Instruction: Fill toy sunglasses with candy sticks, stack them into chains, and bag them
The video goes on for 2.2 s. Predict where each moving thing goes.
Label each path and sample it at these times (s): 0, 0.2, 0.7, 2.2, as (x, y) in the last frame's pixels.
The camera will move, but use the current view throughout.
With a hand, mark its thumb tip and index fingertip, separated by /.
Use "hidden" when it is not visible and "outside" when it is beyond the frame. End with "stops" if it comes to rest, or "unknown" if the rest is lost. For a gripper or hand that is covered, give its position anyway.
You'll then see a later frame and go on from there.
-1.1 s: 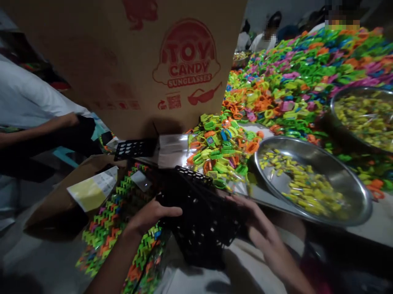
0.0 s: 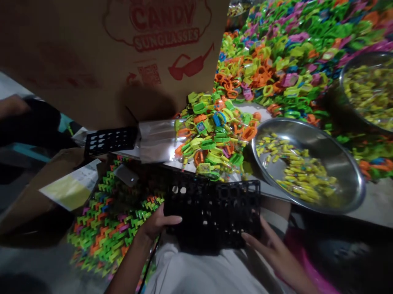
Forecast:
right hand: (245, 231)/(244, 210) (249, 227)/(248, 210) (260, 239)/(257, 244) (239, 233)/(232, 221)

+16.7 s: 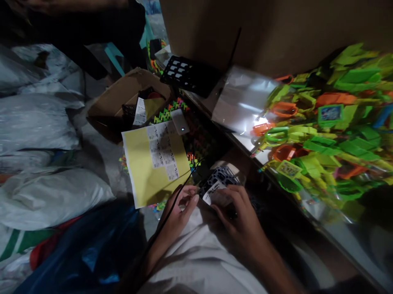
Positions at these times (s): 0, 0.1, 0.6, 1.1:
left hand: (196, 196)/(195, 190) (197, 196)/(196, 189) (203, 198)/(200, 190) (205, 198)/(201, 191)

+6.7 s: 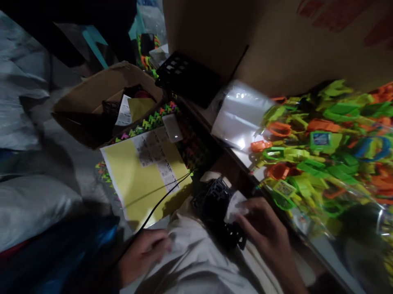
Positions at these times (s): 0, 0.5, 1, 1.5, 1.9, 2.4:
stack of black perforated plastic trays: (218, 208) (225, 197) (226, 196) (225, 196) (224, 196) (228, 212)
white printed label: (235, 207) (221, 207) (217, 205) (213, 205) stops
left hand: (173, 232)/(169, 244) (200, 209)/(197, 203) (206, 215)/(200, 200) (202, 210)/(200, 203) (204, 210)/(198, 199) (202, 210)/(200, 199)
right hand: (239, 215)/(243, 212) (221, 217)/(225, 209) (220, 216)/(221, 210) (217, 215)/(219, 210) (220, 208)/(223, 201) (231, 201)/(236, 196)

